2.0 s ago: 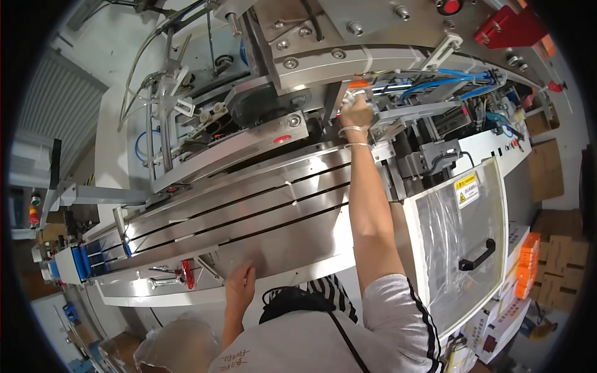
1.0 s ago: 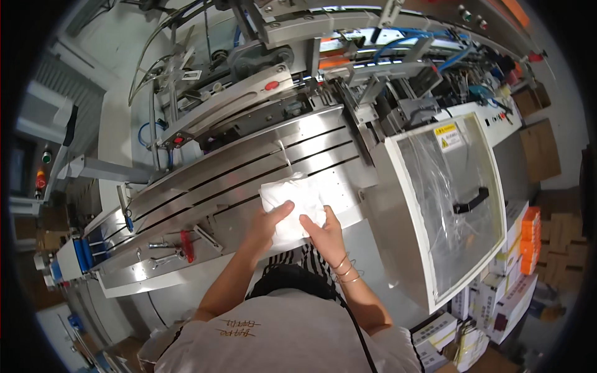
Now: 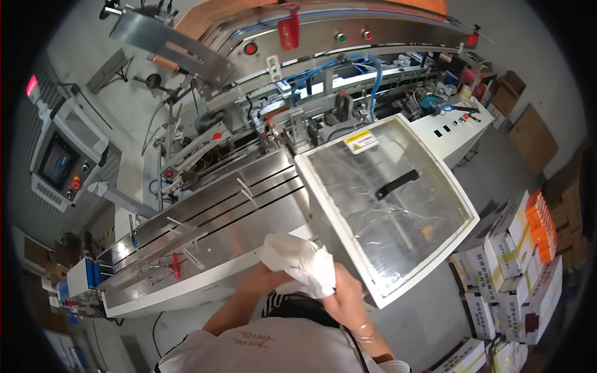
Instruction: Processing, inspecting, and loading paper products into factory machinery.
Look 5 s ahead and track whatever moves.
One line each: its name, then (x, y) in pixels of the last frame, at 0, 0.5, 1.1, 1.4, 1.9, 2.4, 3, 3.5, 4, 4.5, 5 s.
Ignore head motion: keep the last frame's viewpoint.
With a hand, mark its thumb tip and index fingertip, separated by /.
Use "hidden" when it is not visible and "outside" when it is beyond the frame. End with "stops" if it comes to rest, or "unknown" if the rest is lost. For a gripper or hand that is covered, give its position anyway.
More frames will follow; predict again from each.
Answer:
stack of white paper napkins: (300, 262) (380, 269) (308, 292) (256, 304) (200, 302) (198, 269) (177, 292) (134, 315) (132, 307) stops
left hand: (296, 278)/(298, 250) (377, 279)/(378, 261) (310, 301)/(302, 283) (256, 310)/(251, 292) (195, 304)/(197, 296) (183, 271)/(189, 265) (170, 290)/(174, 284) (130, 316)/(131, 311) (127, 309)/(129, 303) stops
right hand: (324, 282)/(322, 268) (395, 288)/(402, 275) (331, 308)/(333, 292) (273, 320)/(273, 303) (213, 313)/(215, 295) (195, 267)/(199, 257) (172, 280)/(172, 274) (83, 184)/(87, 165) (83, 175)/(92, 166) (83, 179)/(90, 168) (87, 172)/(95, 165)

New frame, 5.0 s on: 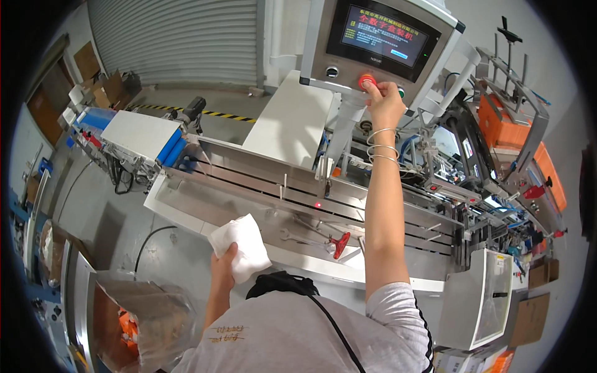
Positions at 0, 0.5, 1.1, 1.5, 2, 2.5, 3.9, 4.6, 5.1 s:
stack of white paper napkins: (241, 247) (241, 252) (241, 253) (244, 253) (243, 253) (243, 243) (240, 251) (287, 254) (344, 302)
left hand: (234, 246)/(230, 235) (236, 250)/(234, 241) (235, 251)/(231, 241) (237, 252)/(235, 241) (236, 251)/(236, 246) (235, 246)/(237, 243) (233, 248)/(229, 239) (278, 246)/(283, 240) (339, 295)/(345, 285)
right hand: (367, 82)/(378, 89) (354, 82)/(379, 83) (365, 77)/(373, 90) (384, 107)/(400, 98) (390, 99)/(396, 91) (368, 112)/(377, 111) (243, 97)/(256, 78) (304, 253)/(300, 248) (352, 312)/(354, 297)

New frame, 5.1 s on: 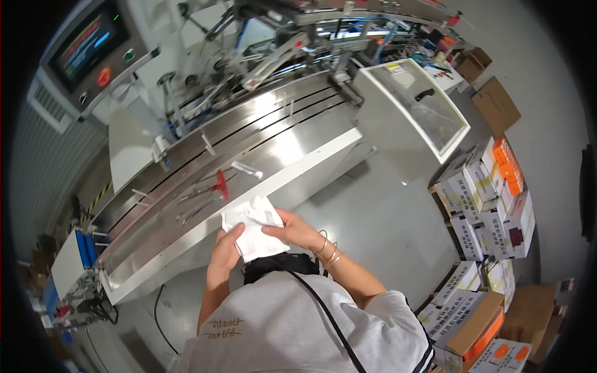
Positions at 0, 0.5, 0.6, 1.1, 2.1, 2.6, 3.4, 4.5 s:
stack of white paper napkins: (255, 228) (416, 213) (434, 222) (477, 195) (475, 118) (486, 99) (478, 82) (460, 58)
orange paper carton: hidden hidden hidden hidden hidden hidden (452, 40) (424, 43)
left hand: (244, 226)/(245, 213) (416, 209)/(413, 203) (437, 219)/(433, 212) (479, 190)/(479, 186) (474, 120)/(472, 116) (483, 98)/(483, 96) (477, 83)/(477, 80) (463, 60)/(461, 59)
right hand: (265, 230)/(258, 216) (426, 227)/(425, 216) (438, 236)/(437, 229) (478, 211)/(474, 207) (479, 147)/(476, 147) (482, 127)/(480, 127) (483, 92)/(482, 91) (434, 40)/(431, 41)

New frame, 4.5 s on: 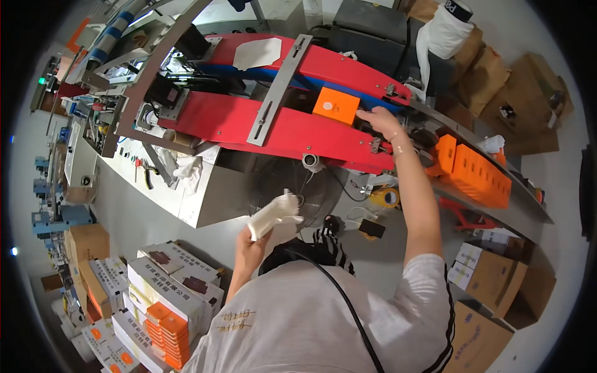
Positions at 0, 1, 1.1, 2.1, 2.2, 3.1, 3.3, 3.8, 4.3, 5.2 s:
stack of white paper napkins: (275, 215) (285, 252) (280, 257) (154, 328) (144, 315) (102, 287) (106, 291) (106, 273) (102, 272) (75, 224)
orange paper carton: (336, 105) (360, 133) (359, 135) (171, 283) (157, 273) (118, 245) (114, 238) (111, 258) (101, 221) (90, 200)
left hand: (269, 230)/(268, 221) (280, 261)/(279, 248) (274, 266)/(274, 252) (152, 323)/(150, 323) (144, 317)/(141, 315) (106, 290)/(100, 291) (109, 294)/(106, 292) (107, 277)/(107, 276) (100, 276)/(103, 278) (76, 229)/(74, 227)
right hand: (358, 114)/(363, 114) (380, 149)/(360, 137) (367, 155)/(344, 144) (149, 308)/(142, 306) (135, 294)/(134, 289) (98, 261)/(100, 261) (94, 257)/(94, 257) (92, 258)/(94, 259) (78, 220)/(80, 223) (70, 201)/(71, 204)

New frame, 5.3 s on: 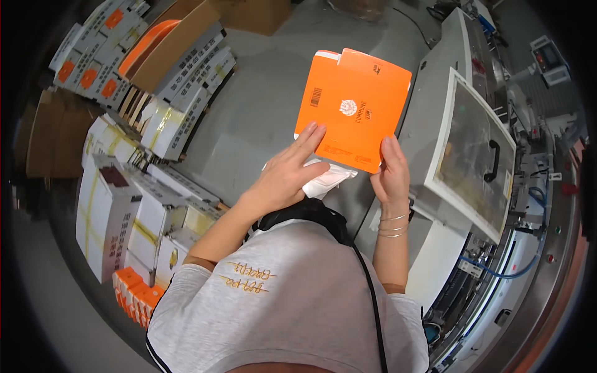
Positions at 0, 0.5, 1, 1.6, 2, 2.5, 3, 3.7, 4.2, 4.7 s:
stack of white paper napkins: (326, 180) (393, 124) (402, 87) (400, 31) (401, 25) (415, 38) (440, 40) (420, 8) (420, 17) (421, 48)
orange paper carton: (353, 110) (456, 69) (461, 116) (471, 61) (465, 57) (485, 113) (473, 48) (461, 20) (465, 31) (470, 62)
left hand: (309, 177)/(323, 167) (376, 123)/(388, 116) (390, 81)/(402, 79) (389, 26)/(401, 26) (392, 24)/(404, 22) (405, 34)/(417, 35) (435, 31)/(445, 38) outside/(433, 13) (419, 6)/(436, 23) (418, 39)/(431, 46)
right hand: (391, 140)/(379, 125) (466, 115)/(469, 100) (442, 132)/(450, 122) (473, 75)/(478, 80) (467, 68)/(473, 74) (482, 121)/(488, 135) (467, 50)/(489, 65) (432, 18)/(448, 21) (435, 22)/(446, 29) (452, 60)/(454, 66)

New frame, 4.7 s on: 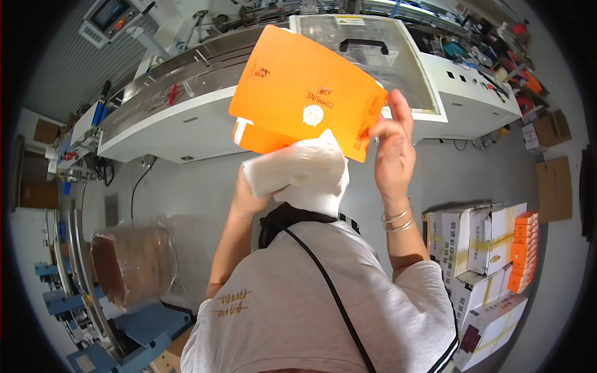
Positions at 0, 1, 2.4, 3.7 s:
stack of white paper napkins: (300, 172) (276, 169) (196, 252) (74, 205)
orange paper carton: (308, 96) (458, 179) hidden hidden
left hand: (283, 182)/(282, 159) (268, 163)/(267, 151) (194, 257)/(192, 251) (74, 209)/(74, 210)
right hand: (378, 130)/(375, 124) (460, 206)/(464, 204) (277, 174)/(279, 175) (113, 190)/(117, 191)

